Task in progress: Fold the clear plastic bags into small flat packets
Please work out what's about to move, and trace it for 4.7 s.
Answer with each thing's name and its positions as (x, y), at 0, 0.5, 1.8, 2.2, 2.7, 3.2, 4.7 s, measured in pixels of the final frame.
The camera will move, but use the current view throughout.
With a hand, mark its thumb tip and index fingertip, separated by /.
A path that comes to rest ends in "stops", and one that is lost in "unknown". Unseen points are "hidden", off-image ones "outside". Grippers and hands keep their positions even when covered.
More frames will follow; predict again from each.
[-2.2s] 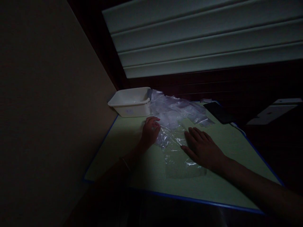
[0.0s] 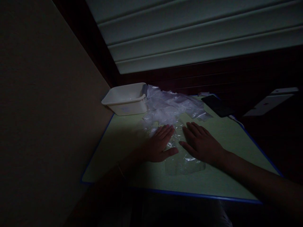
left hand: (177, 152)/(177, 130) (182, 160)/(180, 131) (173, 142)/(171, 131) (165, 124)/(166, 121) (168, 114)/(167, 116) (175, 123)/(174, 121) (175, 160)/(179, 138)
right hand: (182, 143)/(183, 128) (182, 144)/(184, 129) (183, 150)/(179, 132) (182, 150)/(178, 132) (182, 149)/(178, 132) (182, 149)/(178, 132) (182, 151)/(179, 133)

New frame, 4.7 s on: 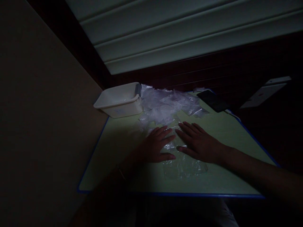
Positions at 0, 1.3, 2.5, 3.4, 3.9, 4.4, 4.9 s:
left hand: (174, 160)/(176, 137) (176, 158)/(177, 137) (171, 147)/(169, 140) (173, 148)/(174, 139) (174, 149)/(175, 136) stops
right hand: (180, 150)/(176, 131) (184, 120)/(184, 122) (181, 140)/(176, 135) (183, 135)/(175, 130) (182, 137)/(174, 130) (182, 138)/(174, 132) (186, 134)/(177, 128)

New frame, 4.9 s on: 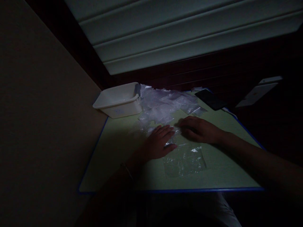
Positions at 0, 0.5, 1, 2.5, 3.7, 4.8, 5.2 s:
left hand: (176, 148)/(177, 134) (176, 147)/(178, 133) (178, 147)/(179, 131) (178, 148)/(179, 132) (193, 166)/(194, 145) (161, 129)/(161, 132) (165, 131)/(164, 132)
right hand: (185, 132)/(177, 127) (186, 132)/(180, 129) (186, 131)/(180, 129) (194, 122)/(197, 124) (190, 129)/(187, 120) (188, 125)/(184, 123) (185, 132)/(180, 125)

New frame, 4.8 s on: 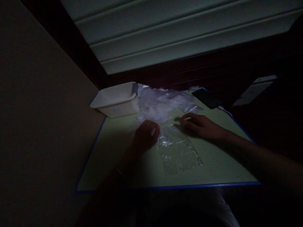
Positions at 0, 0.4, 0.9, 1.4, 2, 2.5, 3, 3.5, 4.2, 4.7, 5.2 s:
clear plastic bag: (177, 148) (177, 147) (178, 148) (179, 148) (180, 149) (182, 157) (178, 139) (170, 127) (170, 126) (174, 127) (176, 129)
left hand: (158, 127)/(159, 130) (163, 130)/(161, 131) (165, 130)/(162, 129) (165, 127)/(164, 129) (171, 126)/(170, 123) (175, 140)/(174, 139) (165, 125)/(163, 127) (157, 117)/(156, 124) (159, 124)/(158, 123) (154, 125)/(157, 122) (154, 128)/(158, 126)
right hand: (185, 123)/(181, 122) (182, 130)/(177, 124) (180, 132)/(175, 127) (180, 130)/(176, 124) (179, 131)/(176, 124) (180, 138)/(173, 128) (182, 124)/(177, 128) (184, 127)/(177, 123) (186, 120)/(183, 118) (189, 118)/(188, 118) (194, 112)/(193, 114)

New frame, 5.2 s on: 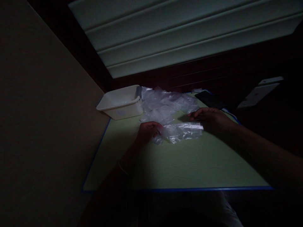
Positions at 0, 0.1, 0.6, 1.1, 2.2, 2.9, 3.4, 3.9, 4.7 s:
clear plastic bag: (179, 131) (180, 134) (191, 151) (186, 140) (189, 153) (189, 154) (188, 148) (187, 137) (187, 137)
left hand: (157, 130)/(161, 128) (158, 132)/(164, 129) (169, 140)/(175, 140) (169, 127)/(170, 125) (180, 140)/(176, 142) (181, 143)/(177, 142) (183, 145)/(181, 143) (186, 151)/(183, 151) (185, 143)/(183, 139)
right hand: (198, 115)/(196, 117) (198, 112)/(194, 114) (181, 142)/(182, 148) (182, 133)/(183, 137) (182, 128)/(182, 133) (183, 126)/(183, 131) (185, 121)/(185, 127) (190, 114)/(191, 119) (192, 112)/(192, 116)

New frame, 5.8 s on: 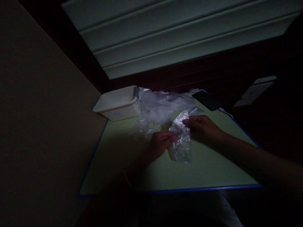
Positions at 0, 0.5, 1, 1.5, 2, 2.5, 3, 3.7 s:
clear plastic bag: (180, 137) (177, 133) (177, 133) (177, 133) (178, 139) (176, 136) (176, 136) (171, 130)
left hand: (177, 137)/(177, 140) (173, 133)/(174, 136) (172, 133)/(174, 134) (170, 132)/(172, 133) (164, 128)/(168, 127) (174, 134)/(174, 137) (174, 135)/(174, 137) (168, 129)/(167, 135)
right hand: (183, 122)/(183, 127) (181, 131)/(182, 135) (180, 132)/(183, 136) (182, 129)/(183, 132) (185, 131)/(180, 133) (184, 127)/(178, 123) (180, 129)/(181, 133) (178, 139)/(180, 142)

